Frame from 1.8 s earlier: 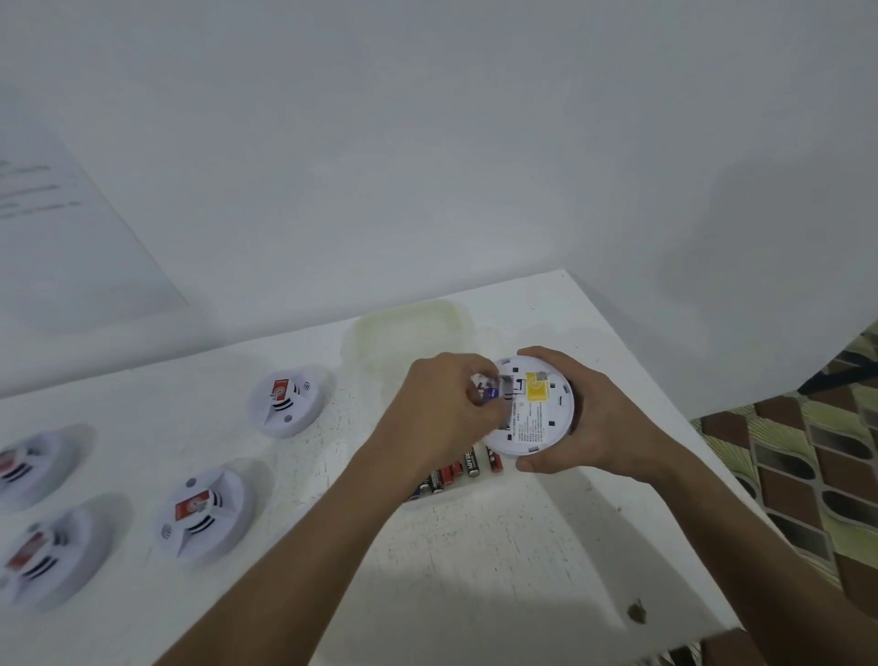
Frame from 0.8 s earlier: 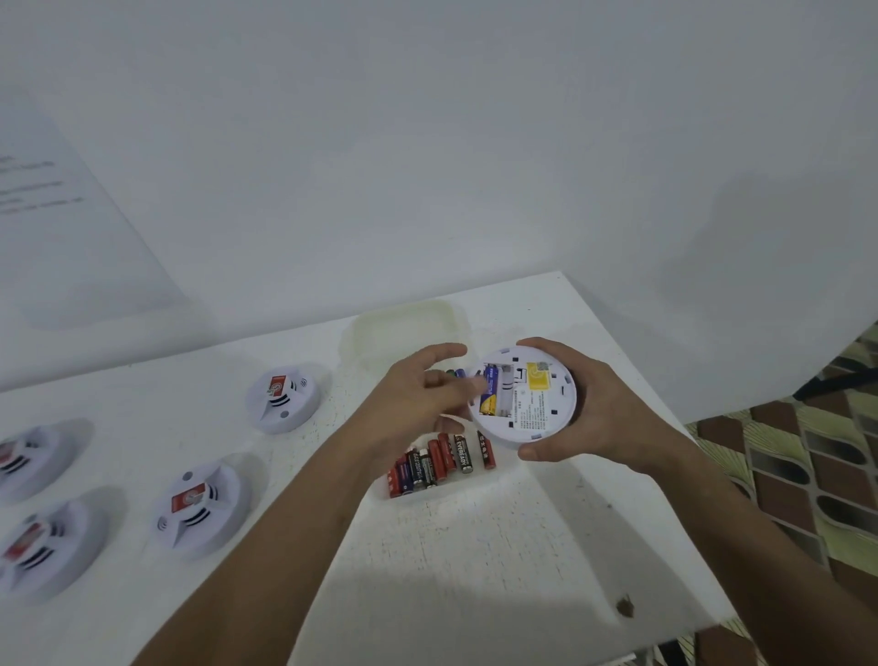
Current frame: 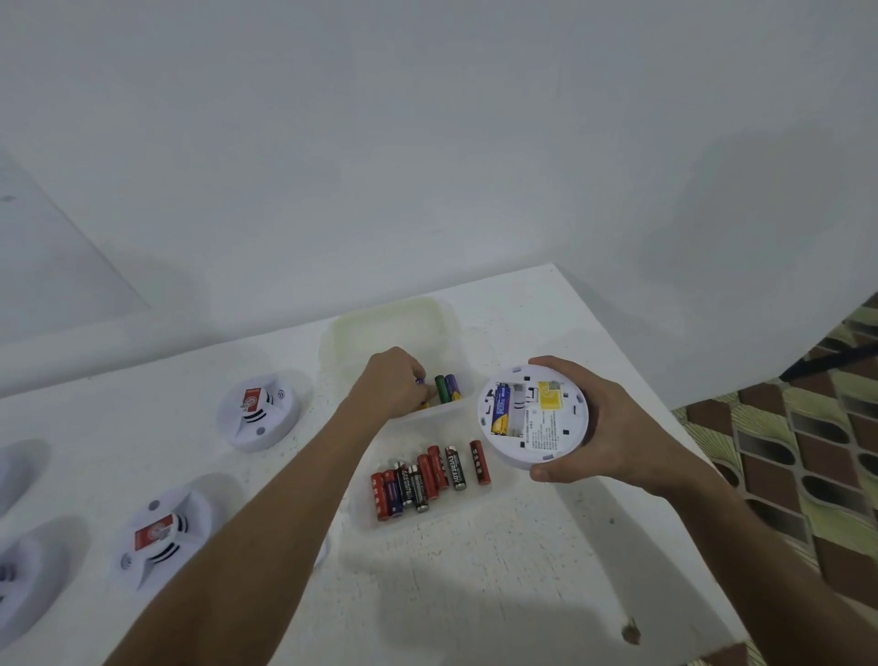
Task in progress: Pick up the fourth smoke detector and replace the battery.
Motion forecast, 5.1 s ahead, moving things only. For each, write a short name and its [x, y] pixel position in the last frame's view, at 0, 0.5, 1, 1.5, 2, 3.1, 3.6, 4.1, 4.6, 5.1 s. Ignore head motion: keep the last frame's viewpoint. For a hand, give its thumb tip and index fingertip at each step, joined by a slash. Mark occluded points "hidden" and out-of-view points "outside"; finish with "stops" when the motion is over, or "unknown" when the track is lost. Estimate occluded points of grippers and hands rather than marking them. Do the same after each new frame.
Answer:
white round smoke detector: [534, 415] [508, 416] [383, 490] [328, 521] [349, 496] [351, 521] [330, 528] [323, 524] [323, 540] [323, 528]
white plastic back cover plate: [322, 551] [322, 551] [322, 551] [322, 551] [322, 551] [258, 485] [357, 490] [356, 482] [357, 496] [354, 490]
blue and yellow AA battery: [501, 409] [474, 412] [341, 506] [292, 531] [308, 501] [312, 527] hidden hidden hidden hidden
blue and yellow AA battery: [421, 394] [442, 377] [356, 479] [296, 534] [325, 498] [327, 525] hidden hidden hidden hidden
left hand: [432, 382]/[420, 371] [446, 374]/[459, 342] [369, 454]/[364, 426] [309, 603]/[300, 476] [294, 573]/[257, 458] [247, 577]/[207, 503] [326, 580]/[315, 476] [307, 581]/[307, 470] [300, 592]/[315, 485] [328, 570]/[293, 490]
right hand: [533, 471]/[519, 376] [503, 475]/[493, 371] [388, 564]/[357, 438] [348, 591]/[306, 461] [359, 581]/[331, 442] [364, 608]/[330, 467] [338, 604]/[307, 469] [335, 600]/[296, 465] [340, 619]/[293, 476] [329, 599]/[298, 463]

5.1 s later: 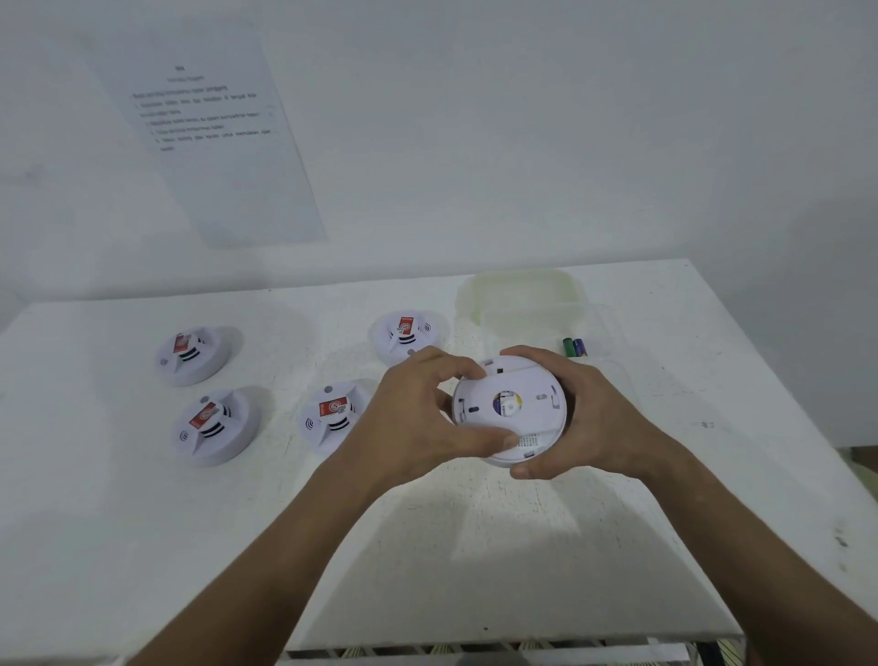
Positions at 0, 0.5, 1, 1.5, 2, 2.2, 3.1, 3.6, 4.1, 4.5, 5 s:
white round smoke detector: [510, 411] [514, 415] [499, 405] [474, 398] [443, 404] [417, 406] [266, 414] [251, 420] [258, 405] [277, 385] [272, 356]
left hand: [514, 441]/[492, 375] [501, 451]/[502, 382] [464, 415]/[456, 334] [473, 461]/[453, 353] [446, 466]/[434, 357] [419, 469]/[410, 362] [261, 476]/[279, 366] [249, 478]/[265, 377] [254, 456]/[270, 360] [271, 438]/[282, 347] [265, 400]/[275, 322]
right hand: [509, 464]/[495, 357] [521, 475]/[490, 366] [505, 467]/[484, 346] [480, 459]/[477, 351] [459, 470]/[450, 357] [433, 467]/[422, 354] [285, 473]/[297, 365] [268, 479]/[275, 367] [279, 459]/[278, 354] [298, 438]/[297, 343] [295, 409]/[291, 323]

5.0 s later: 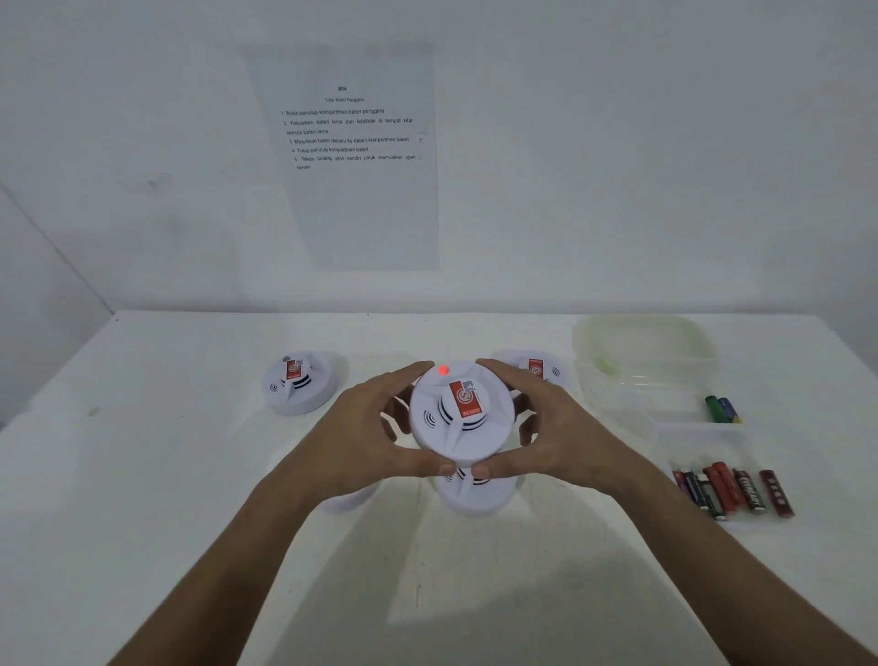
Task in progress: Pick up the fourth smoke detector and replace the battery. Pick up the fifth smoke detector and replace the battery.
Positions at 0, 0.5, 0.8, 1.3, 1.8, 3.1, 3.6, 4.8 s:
white round smoke detector: [462, 411] [447, 386] [428, 368] [417, 371] stops
white round smoke detector: [532, 372] [532, 372] [532, 372] [532, 372] [532, 372] [565, 383] [697, 426] [719, 459]
left hand: [456, 461]/[453, 368] [442, 429]/[440, 345] [424, 408]/[422, 347] [408, 406]/[408, 366] [402, 406]/[399, 377] [542, 416]/[569, 358] [648, 475]/[635, 401] [694, 484]/[679, 397]
right hand: [470, 469]/[464, 369] [457, 437]/[454, 346] [437, 413]/[437, 336] [421, 411]/[424, 359] [422, 406]/[434, 363] [588, 430]/[573, 325] [727, 502]/[677, 392] [741, 549]/[716, 403]

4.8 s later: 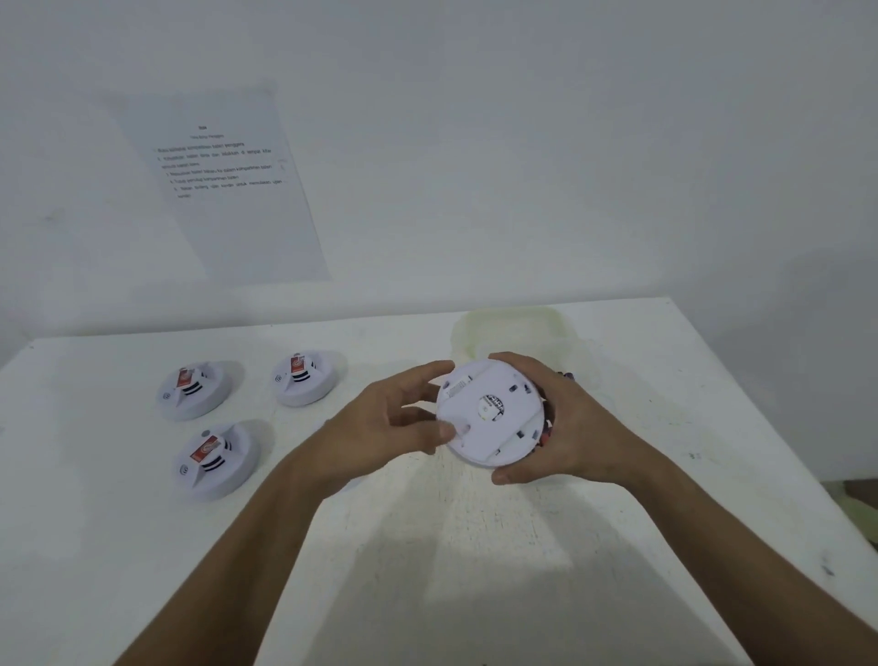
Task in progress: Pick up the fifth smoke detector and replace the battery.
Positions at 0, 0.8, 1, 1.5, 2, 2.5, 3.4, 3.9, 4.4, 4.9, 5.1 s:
white round smoke detector: [490, 412] [477, 398] [497, 404] [482, 410] [494, 416] [492, 416] [497, 419] [503, 417] [499, 413] [553, 406] [552, 409]
white plastic back cover plate: [490, 408] [477, 390] [497, 398] [482, 404] [493, 411] [492, 409] [494, 413] [501, 412] [494, 405] [445, 446] [448, 473]
left hand: [449, 430]/[455, 364] [473, 455]/[456, 359] [477, 465]/[464, 372] [482, 466]/[471, 363] [476, 445]/[472, 384] [491, 443]/[463, 400] [487, 456]/[466, 404] [494, 451]/[485, 394] [497, 449]/[472, 401] [446, 480]/[425, 432] [447, 501]/[426, 468]
right hand: [494, 481]/[483, 366] [494, 464]/[488, 352] [497, 479]/[495, 348] [488, 484]/[478, 367] [493, 483]/[483, 373] [489, 470]/[484, 375] [492, 470]/[491, 375] [496, 463]/[493, 375] [494, 462]/[494, 371] [549, 464]/[548, 371] [548, 469]/[547, 375]

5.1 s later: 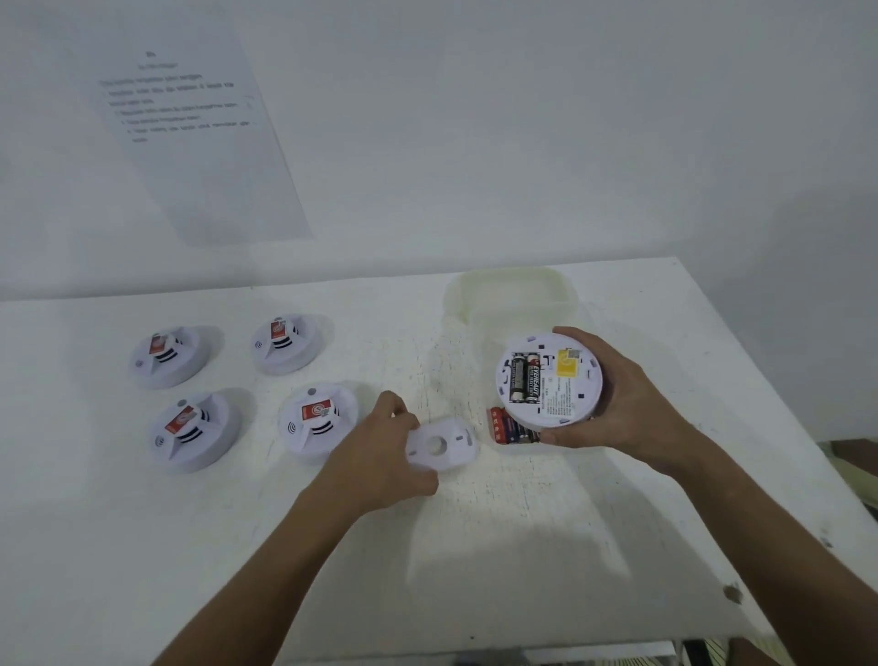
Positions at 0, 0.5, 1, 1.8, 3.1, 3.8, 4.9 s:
white round smoke detector: [549, 380] [531, 392] [548, 402] [609, 382] [678, 403] [663, 405] [661, 393]
black and silver AA battery: [517, 378] [496, 390] [515, 399] [573, 373] hidden hidden [572, 416]
black and silver AA battery: [532, 378] [513, 390] [531, 402] [586, 379] [662, 399] [631, 394] [606, 332]
left hand: [436, 473]/[415, 439] [490, 406]/[494, 367] [516, 431]/[521, 377] [579, 389]/[569, 378] [667, 406]/[669, 368] [647, 415]/[637, 383] [624, 338]/[620, 314]
right hand: [543, 443]/[544, 343] [532, 454]/[526, 346] [547, 459]/[541, 353] [597, 438]/[602, 342] [675, 462]/[669, 354] [658, 459]/[650, 360] [660, 445]/[658, 345]

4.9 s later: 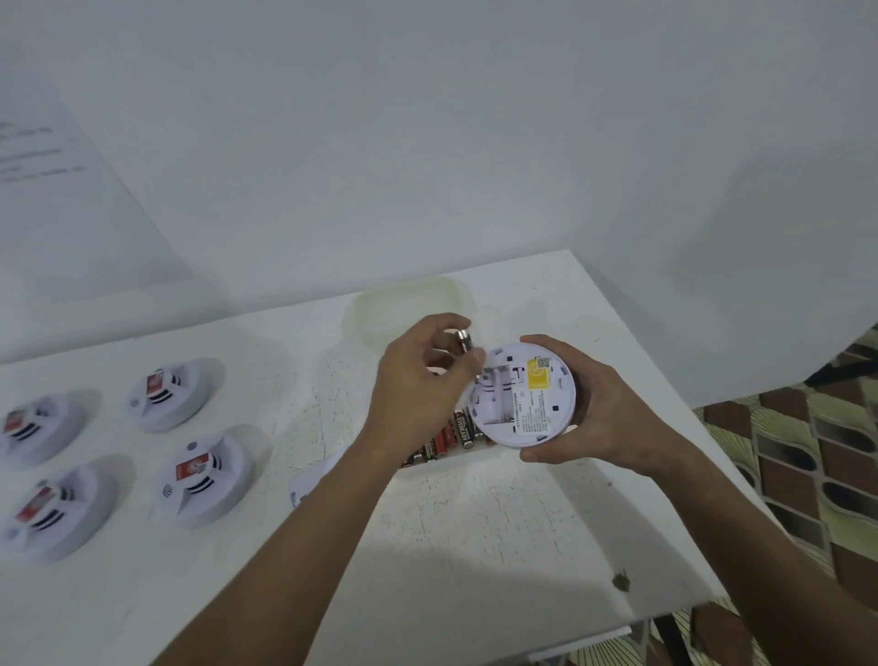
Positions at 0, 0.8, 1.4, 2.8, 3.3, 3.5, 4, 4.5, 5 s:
white round smoke detector: [523, 395] [562, 395] [549, 396] [512, 385] [517, 382] [539, 385] [571, 392] [526, 382] [424, 414]
black and silver AA battery: [464, 342] [478, 423] [478, 423] [478, 423] [478, 423] [478, 423] [478, 423] [478, 423] hidden
green AA battery: hidden [456, 357] [455, 360] [478, 380] [486, 374] [508, 382] [540, 388] [495, 378] [389, 422]
blue and yellow AA battery: hidden [464, 355] [464, 355] [464, 355] [464, 355] [464, 355] [466, 360] [455, 304] [401, 396]
left hand: [478, 346]/[470, 323] [458, 375]/[440, 382] [459, 352]/[450, 340] [493, 405]/[481, 350] [498, 388]/[475, 332] [464, 328]/[454, 322] [471, 348]/[463, 354] [453, 304]/[464, 287] [415, 372]/[405, 371]
right hand: [525, 449]/[518, 347] [561, 457]/[556, 359] [549, 453]/[543, 359] [505, 441]/[507, 342] [512, 435]/[511, 336] [533, 440]/[535, 344] [570, 450]/[567, 360] [520, 436]/[523, 340] [427, 476]/[416, 365]

